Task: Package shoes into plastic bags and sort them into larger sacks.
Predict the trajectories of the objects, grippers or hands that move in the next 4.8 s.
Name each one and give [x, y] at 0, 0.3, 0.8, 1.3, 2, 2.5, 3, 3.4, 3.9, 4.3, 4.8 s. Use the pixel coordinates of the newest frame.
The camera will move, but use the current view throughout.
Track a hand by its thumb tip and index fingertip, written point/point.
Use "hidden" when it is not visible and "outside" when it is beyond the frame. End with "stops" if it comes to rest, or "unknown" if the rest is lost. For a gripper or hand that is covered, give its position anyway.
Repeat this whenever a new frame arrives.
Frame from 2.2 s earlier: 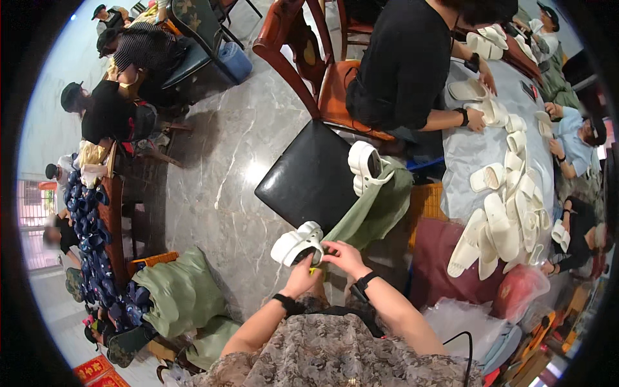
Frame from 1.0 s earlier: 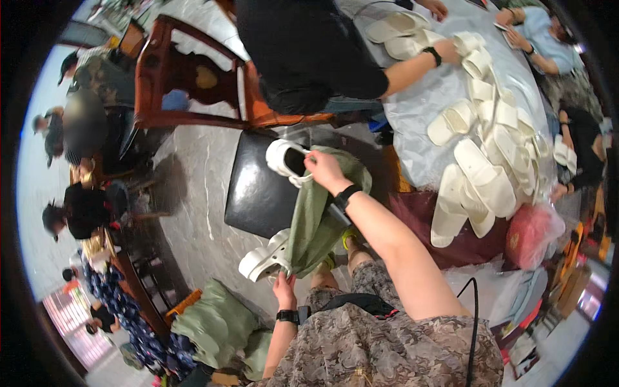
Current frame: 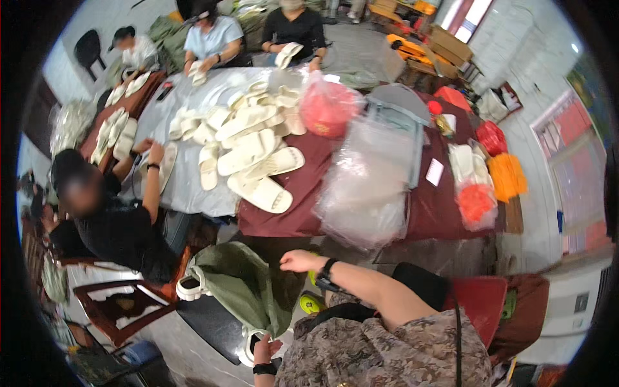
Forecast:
jar with red lid: [434, 110] [434, 110] [434, 110] [434, 110] [435, 108] [453, 125] [456, 150] stops
clear bag of black pieces: hidden hidden [413, 95] [413, 95] [413, 95] [413, 95] [413, 95] [413, 95] [411, 94] [425, 97] [439, 95]
left hand: [267, 333]/[272, 336] [275, 316]/[260, 316] [337, 258]/[324, 247] [374, 214]/[372, 202] [398, 199]/[394, 195] [408, 185]/[407, 182] [406, 185]/[406, 182] [417, 176]/[416, 170] [433, 129]/[436, 115] [426, 126]/[426, 115] [425, 130]/[424, 120]
right hand: [282, 264]/[285, 261] [380, 225]/[378, 227] [428, 216]/[425, 218] [436, 177]/[432, 179] [432, 115]/[442, 100] [453, 128]/[460, 119] [453, 150]/[458, 139] [419, 117]/[421, 122] [423, 116]/[423, 118] [438, 105]/[438, 106] [453, 93]/[452, 92]

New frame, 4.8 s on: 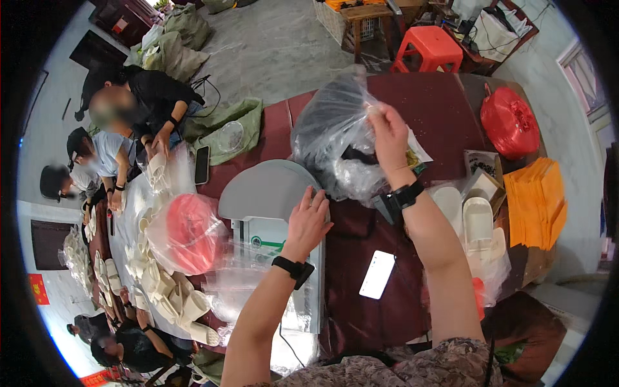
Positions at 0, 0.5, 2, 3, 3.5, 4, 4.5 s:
clear bag of black pieces: [337, 137] [417, 128] [445, 158] stops
grey plastic folding board: [271, 240] [271, 240] [271, 240] [271, 240] [279, 256] [277, 249] [276, 245]
stack of clear plastic bags: [266, 314] [266, 314] [266, 314] [271, 340] [286, 334] [283, 336] [291, 335]
left hand: [331, 223]/[326, 201] [325, 222]/[320, 205] [233, 329]/[211, 324] [225, 333]/[224, 322] [248, 319]/[235, 312] [248, 319]/[241, 311] [253, 305]/[252, 298]
right hand: [375, 112]/[372, 110] [483, 86]/[479, 82] [302, 263]/[306, 245] [277, 375]/[279, 361] [322, 307]/[332, 300] [312, 300]/[334, 289] [316, 291]/[329, 283]

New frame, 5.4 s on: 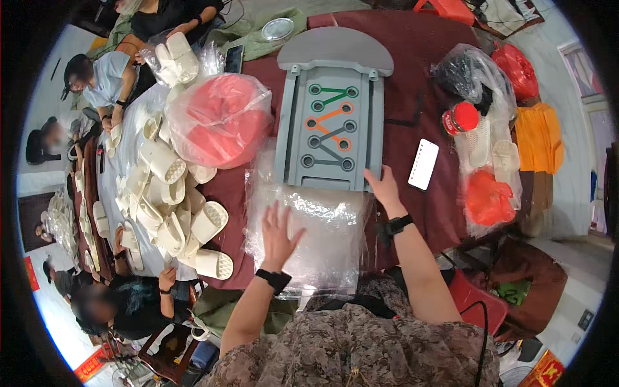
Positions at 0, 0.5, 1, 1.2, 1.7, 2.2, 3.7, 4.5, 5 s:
chair with red back and black seat: [464, 300] [464, 300] [464, 300] [464, 300] [446, 330] [442, 317] [399, 343] [373, 385] [373, 385]
left hand: [301, 228]/[284, 205] [320, 254]/[321, 222] [314, 264]/[310, 239] [291, 276]/[284, 255] [267, 309]/[258, 297] [251, 334]/[242, 324] [281, 313]/[287, 306] [245, 297]/[246, 288] [266, 323]/[269, 324]
right hand: [368, 169]/[379, 166] [367, 171]/[377, 167] [415, 256]/[420, 251] [432, 291]/[437, 288] [470, 353]/[475, 360] [468, 348]/[474, 351] outside [379, 304]/[386, 299] [404, 270]/[405, 270]

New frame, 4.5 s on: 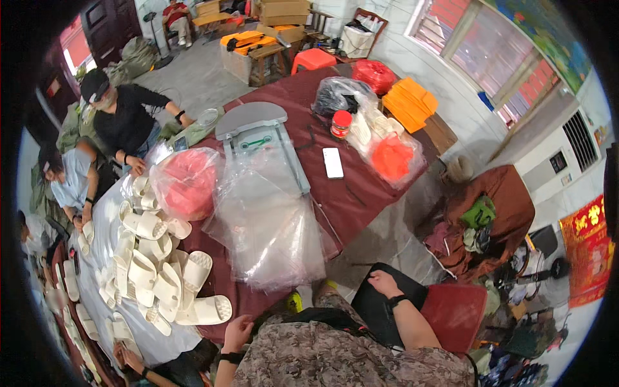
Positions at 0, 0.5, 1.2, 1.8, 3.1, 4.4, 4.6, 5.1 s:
chair with red back and black seat: [426, 312] [426, 312] [426, 312] [426, 312] [370, 313] [319, 299] [309, 296] [342, 280]
left hand: [253, 324]/[251, 317] [289, 361]/[292, 363] [358, 338]/[358, 339] [376, 332]/[375, 333] [350, 341]/[346, 352] [272, 317]/[267, 312] [270, 307]/[265, 302] [279, 334]/[279, 335]
right hand: [371, 281]/[374, 276] [374, 251]/[376, 252] [333, 274]/[336, 275] [325, 318]/[326, 316] [397, 251]/[395, 251] [361, 265]/[360, 269] [329, 253]/[330, 255] [341, 263]/[339, 263]

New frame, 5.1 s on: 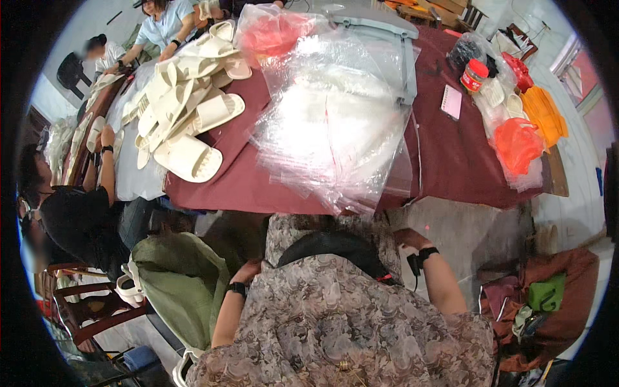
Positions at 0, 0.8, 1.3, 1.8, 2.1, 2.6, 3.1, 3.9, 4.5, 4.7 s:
stack of clear plastic bags: [331, 135] [331, 135] [331, 135] [331, 135] [338, 126] [332, 136] [325, 142] [322, 146] stops
chair with red back and black seat: [387, 247] [396, 232] [401, 222] hidden hidden hidden hidden hidden hidden hidden
cream slide slipper: [187, 158] [187, 158] [187, 158] [187, 158] [187, 158] [187, 158] [187, 158] [187, 158] [213, 150] [221, 148]
cream slide slipper: [211, 114] [211, 114] [211, 114] [211, 114] [211, 114] [211, 114] [211, 114] [211, 114] [242, 102] [259, 106]
left hand: [261, 269]/[262, 272] [276, 281]/[283, 270] [281, 244]/[283, 239] [300, 166]/[290, 151] [363, 195]/[353, 152] [349, 209]/[352, 177] [350, 204]/[349, 187] [217, 170]/[211, 167] [222, 127]/[218, 128] [237, 125]/[228, 124]
right hand: [393, 238]/[391, 238] [446, 286]/[440, 285] [414, 225]/[409, 222] [417, 105]/[416, 102] [391, 85]/[404, 83] [394, 163]/[379, 147] [362, 108]/[384, 85] [386, 86]/[385, 82] [369, 178]/[356, 154] [357, 195]/[341, 162]

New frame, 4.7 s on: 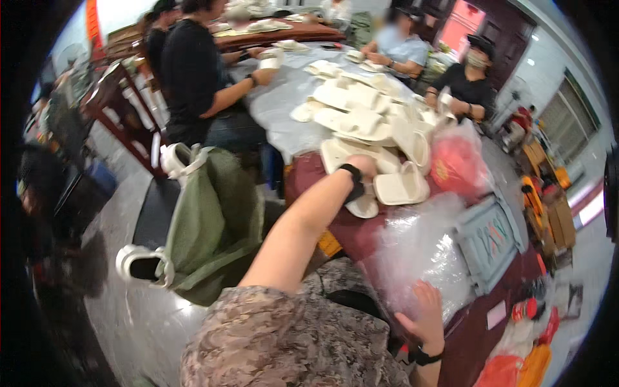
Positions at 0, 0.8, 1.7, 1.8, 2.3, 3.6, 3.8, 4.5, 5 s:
cream slide slipper: [348, 179] [409, 148] [434, 266] [432, 262] [420, 262] [424, 279] [422, 290] stops
cream slide slipper: hidden [431, 96] [496, 312] [492, 307] [474, 299] [480, 295] [490, 303] [504, 313] [504, 313]
cream slide slipper: [400, 187] [436, 219] [418, 218] [402, 207] [399, 210] [372, 182] stops
left hand: [376, 180]/[369, 170] [394, 98]/[408, 110] [430, 206]/[433, 194] [400, 181]/[401, 173] [400, 195]/[405, 179] [401, 258]/[413, 229] [397, 265]/[411, 235] [394, 271]/[408, 239] [412, 288]/[424, 256]
right hand: [400, 315]/[416, 287] [394, 315]/[408, 297] [436, 289]/[451, 288] [436, 278]/[454, 278] [419, 283]/[445, 273] [444, 278]/[445, 285] [443, 291]/[443, 294] [478, 279]/[479, 283] [485, 291]/[489, 293]

